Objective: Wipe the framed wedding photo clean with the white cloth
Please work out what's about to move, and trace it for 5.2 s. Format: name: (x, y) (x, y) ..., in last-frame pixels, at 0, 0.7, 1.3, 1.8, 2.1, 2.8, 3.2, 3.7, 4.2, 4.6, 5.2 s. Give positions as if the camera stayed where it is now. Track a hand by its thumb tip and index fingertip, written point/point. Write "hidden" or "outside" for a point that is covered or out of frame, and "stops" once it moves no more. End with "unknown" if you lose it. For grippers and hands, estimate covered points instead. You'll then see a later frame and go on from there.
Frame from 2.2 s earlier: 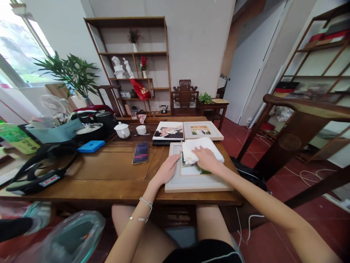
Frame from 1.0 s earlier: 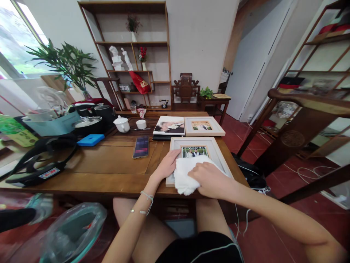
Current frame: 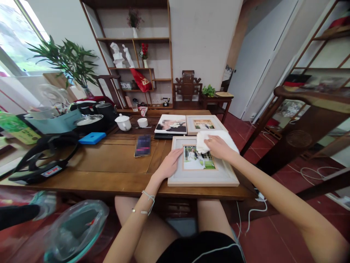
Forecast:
white cloth: (214, 141) (214, 159) (203, 167) (210, 140) (208, 149) (208, 135) (197, 164) (204, 151) (190, 143) (182, 139) (216, 143)
right hand: (214, 148)/(207, 144) (218, 170)/(205, 163) (212, 180)/(199, 173) (211, 148)/(201, 139) (208, 161)/(202, 155) (208, 145)/(202, 139) (195, 176)/(192, 171) (196, 163)/(195, 156) unknown

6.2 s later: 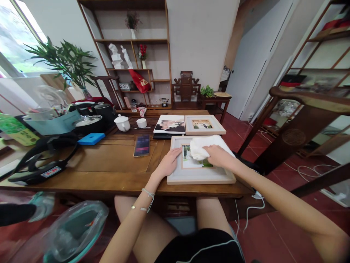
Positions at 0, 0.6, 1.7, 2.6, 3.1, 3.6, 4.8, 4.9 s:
white cloth: (209, 147) (208, 138) (206, 139) (204, 140) (202, 176) (204, 140) (183, 138) (181, 138)
right hand: (210, 158)/(203, 152) (213, 149)/(202, 138) (209, 150)/(200, 140) (203, 151)/(194, 139) (209, 190)/(189, 173) (199, 151)/(193, 141) unknown

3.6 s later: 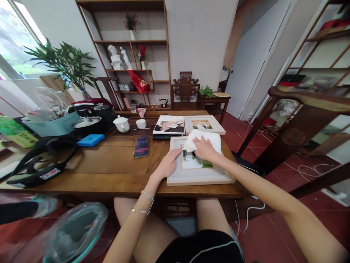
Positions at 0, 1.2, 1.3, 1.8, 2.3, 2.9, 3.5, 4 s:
white cloth: (203, 141) (182, 139) (181, 139) (208, 138) (202, 169) (211, 148) (207, 143) (206, 166)

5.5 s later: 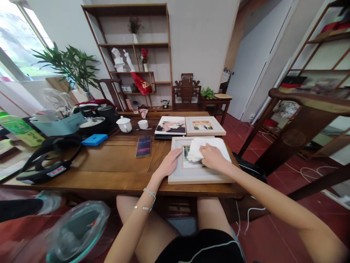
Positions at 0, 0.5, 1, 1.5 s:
white cloth: (207, 149) (195, 167) (210, 141) (182, 138)
right hand: (205, 159)/(199, 154) (198, 180)/(186, 179) (214, 149)/(201, 143) (187, 147)/(176, 141)

